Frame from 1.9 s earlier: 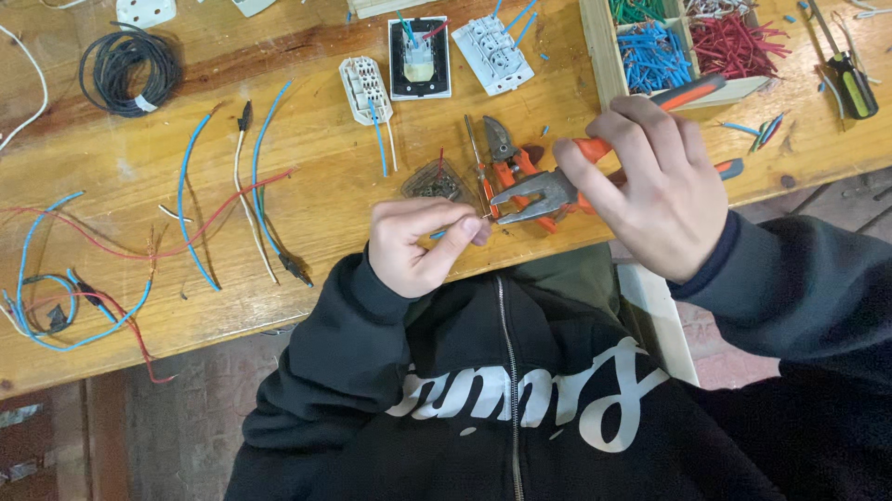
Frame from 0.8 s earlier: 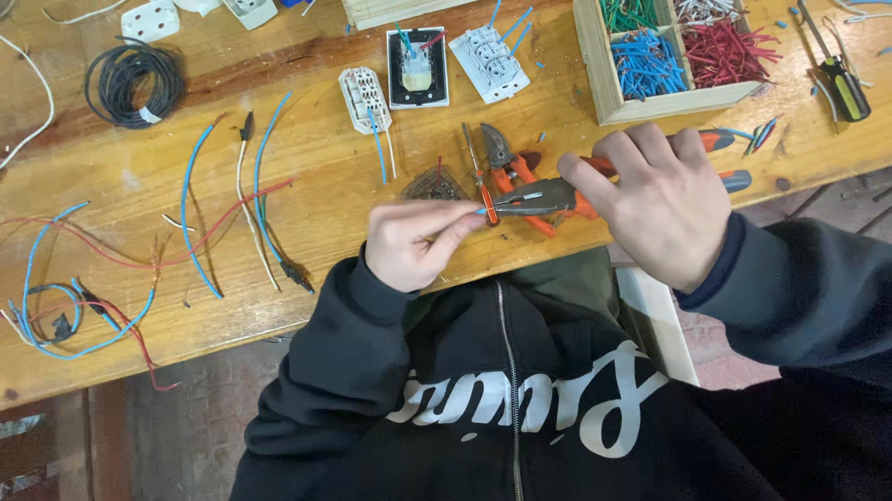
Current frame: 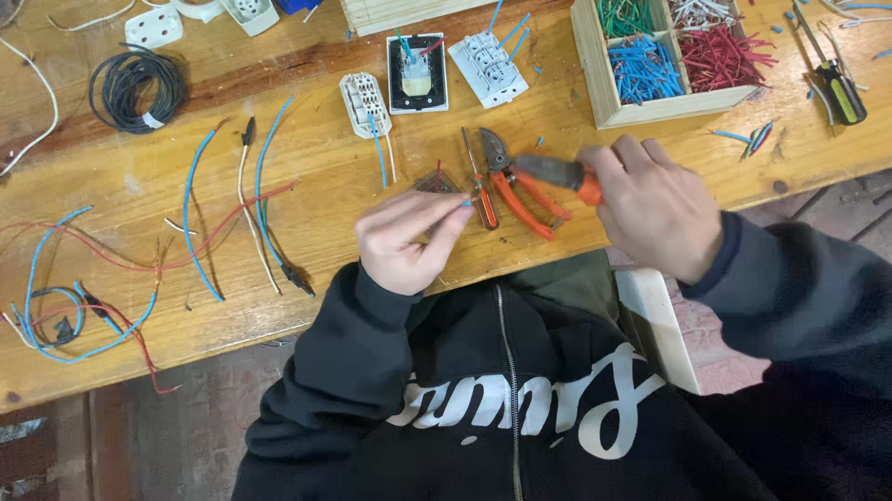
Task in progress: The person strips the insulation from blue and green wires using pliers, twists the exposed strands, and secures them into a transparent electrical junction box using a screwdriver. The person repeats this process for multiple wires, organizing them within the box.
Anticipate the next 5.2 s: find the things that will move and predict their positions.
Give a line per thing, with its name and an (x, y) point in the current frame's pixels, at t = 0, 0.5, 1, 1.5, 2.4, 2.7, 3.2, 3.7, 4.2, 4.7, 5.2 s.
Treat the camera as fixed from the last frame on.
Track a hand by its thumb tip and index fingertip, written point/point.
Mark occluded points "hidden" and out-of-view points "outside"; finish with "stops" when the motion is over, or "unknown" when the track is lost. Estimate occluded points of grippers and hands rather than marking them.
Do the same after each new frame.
orange and gray combination pliers: (596, 185) (578, 158) (609, 160) (596, 172) (601, 175) (601, 175) (605, 174) (607, 175) (590, 153) (582, 146) (620, 159)
short blue wire: (454, 210) (459, 209) (476, 227) (476, 238) (466, 233) (468, 229) (471, 227) (472, 224) (470, 224) (478, 213) (481, 214)
left hand: (467, 207)/(474, 198) (471, 201)/(483, 199) (479, 226)/(501, 234) (488, 233)/(504, 251) (485, 227)/(491, 243) (490, 232)/(489, 223) (486, 229)/(488, 216) (486, 227)/(491, 218) (489, 220)/(490, 219) (477, 212)/(476, 203) (489, 217)/(499, 189)
right hand: (609, 196)/(592, 159) (564, 178)/(584, 140) (626, 149)/(580, 138) (579, 143)/(564, 163) (577, 143)/(567, 165) (584, 142)/(572, 166) (592, 141)/(579, 166) (584, 152)/(579, 166) (569, 154)/(591, 135) (562, 145)/(587, 129) (595, 166)/(602, 141)

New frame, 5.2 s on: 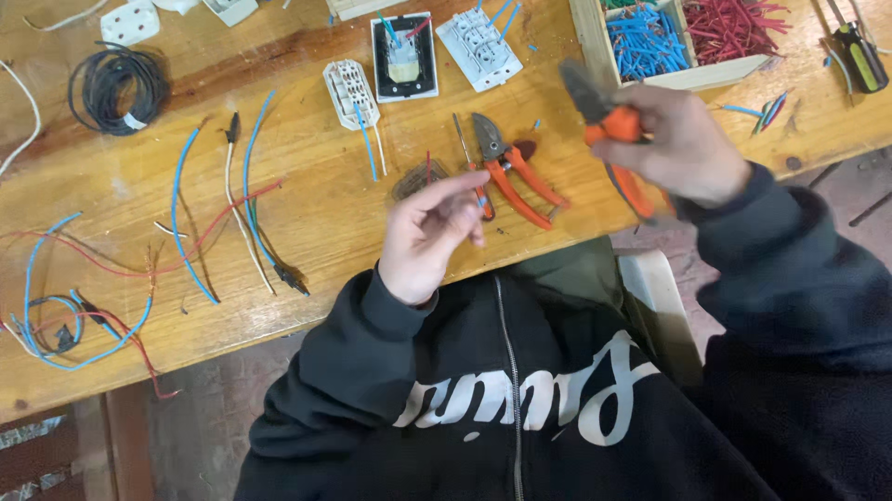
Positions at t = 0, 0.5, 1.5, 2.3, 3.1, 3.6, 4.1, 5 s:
orange and gray combination pliers: (617, 139) (594, 213) (553, 214) (557, 220) (554, 228) (545, 215) (542, 212) (562, 196)
short blue wire: (468, 206) (511, 226) (505, 235) (503, 241) (510, 237) (505, 225) (500, 221) (492, 212)
left hand: (477, 209)/(487, 178) (520, 229)/(524, 221) (504, 233)/(507, 234) (505, 247)/(507, 244) (512, 235)/(523, 239) (509, 216)/(515, 222) (507, 213)/(515, 229) (490, 213)/(511, 218)
right hand: (591, 148)/(598, 121) (581, 241)/(561, 220) (575, 222)/(525, 202) (577, 213)/(524, 194) (538, 240)/(530, 179) (529, 227)/(545, 213) (519, 218)/(544, 211) (552, 201)/(538, 171)

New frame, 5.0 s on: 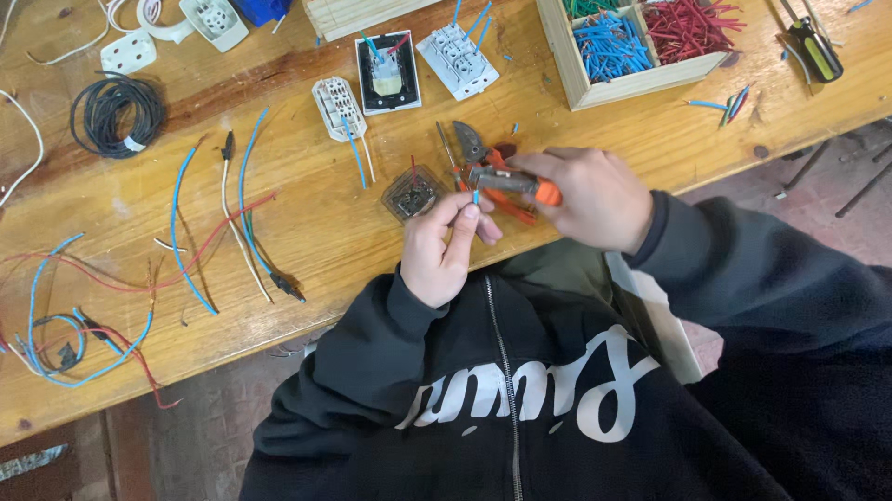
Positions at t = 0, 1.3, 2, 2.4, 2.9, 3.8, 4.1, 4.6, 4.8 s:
orange and gray combination pliers: (541, 189) (534, 209) (532, 197) (530, 193) (534, 199) (553, 151) (569, 121) stops
short blue wire: (474, 206) (483, 221) (487, 211) (484, 213) (488, 214) (487, 197) (476, 197) (454, 207) (456, 202)
left hand: (471, 206)/(492, 210) (489, 219)/(499, 237) (492, 209)/(495, 229) (487, 201)/(492, 219) (488, 205)/(498, 215) (496, 198)/(493, 192) (477, 197)/(488, 183) (453, 193)/(456, 187) (456, 191)/(459, 179)
right hand: (532, 195)/(517, 167) (539, 195)/(511, 182) (509, 208)/(512, 190) (520, 208)/(508, 180) (532, 213)/(533, 181) (550, 180)/(559, 173) (563, 143)/(580, 146) (552, 127)/(583, 118) (556, 137)/(576, 119)

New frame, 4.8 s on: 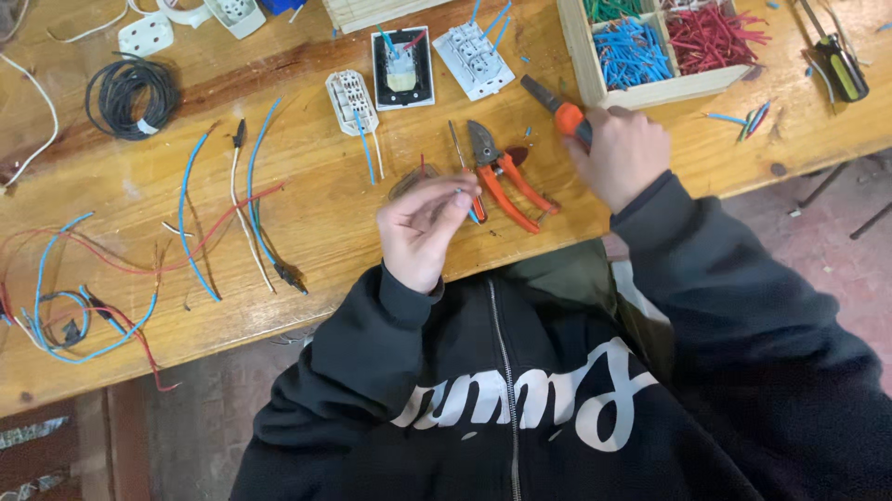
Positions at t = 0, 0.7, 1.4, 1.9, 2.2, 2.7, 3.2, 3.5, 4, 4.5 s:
short blue wire: (467, 207) (477, 237) (497, 239) (460, 209) (444, 218) (451, 222) (441, 209) (462, 178) (477, 176) (463, 191)
left hand: (468, 196)/(471, 185) (488, 235)/(493, 224) (490, 250)/(499, 239) (444, 219)/(441, 215) (422, 234)/(424, 233) (429, 241)/(436, 240) (420, 236)/(423, 235) (417, 224)/(422, 224) (420, 203)/(408, 182) (441, 224)/(445, 214)
right hand: (571, 146)/(593, 128) (490, 222)/(491, 194) (492, 230)/(485, 240) (478, 208)/(480, 200) (459, 212)/(459, 201) (477, 202)/(470, 204) (465, 200)/(451, 184) (456, 185)/(443, 181) (471, 187)/(462, 176) (466, 193)/(458, 198)

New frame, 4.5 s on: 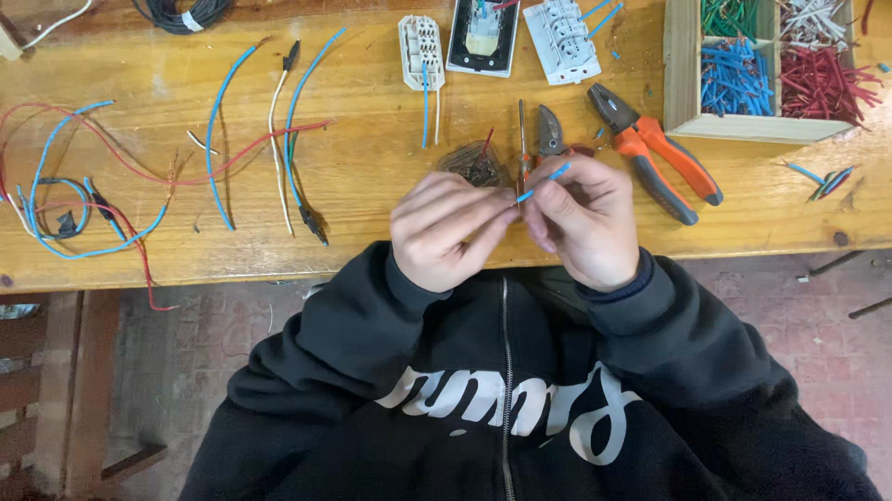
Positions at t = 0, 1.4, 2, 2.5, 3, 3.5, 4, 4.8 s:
short blue wire: (544, 182) (539, 187) (532, 186) (531, 180) (540, 184) (535, 186) (548, 159) (545, 174)
transparent junction box with red wire: (472, 170) (472, 170) (472, 170) (472, 170) (472, 170) (472, 170) (475, 175) (472, 147)
left hand: (513, 213)/(521, 204) (497, 207)/(498, 213) (506, 210)/(503, 220) (521, 211)/(515, 215) (518, 220)/(525, 218) (514, 223)/(518, 227) (489, 205)/(460, 145) (488, 167)/(472, 158)
right hand: (542, 184)/(530, 187) (511, 193)/(508, 210) (509, 196)/(511, 217) (513, 188)/(513, 206) (528, 193)/(520, 211) (524, 198)/(518, 216) (534, 168)/(536, 153) (538, 176)/(526, 166)

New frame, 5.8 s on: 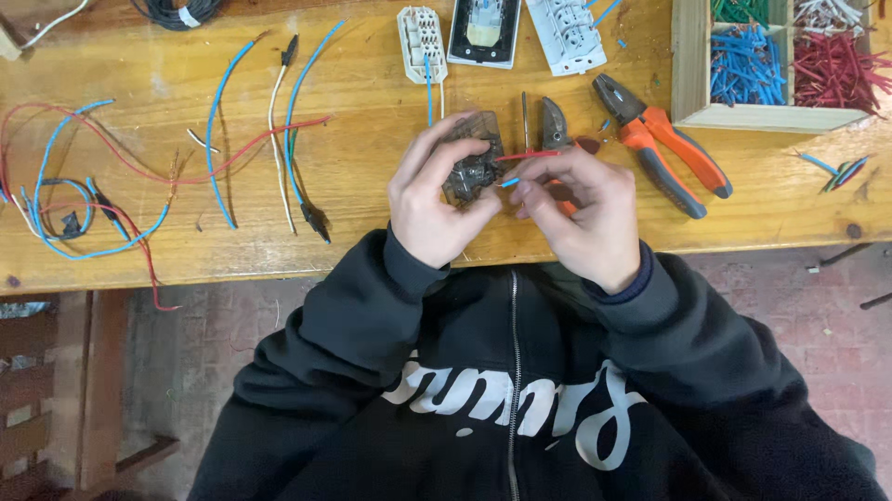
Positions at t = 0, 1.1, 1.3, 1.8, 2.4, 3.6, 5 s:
right hand: (526, 186)/(524, 181) (521, 175)/(535, 151) (517, 178)/(537, 144) (516, 176)/(535, 162) (516, 177)/(512, 163) (526, 182)/(516, 172) (519, 181)/(524, 175)

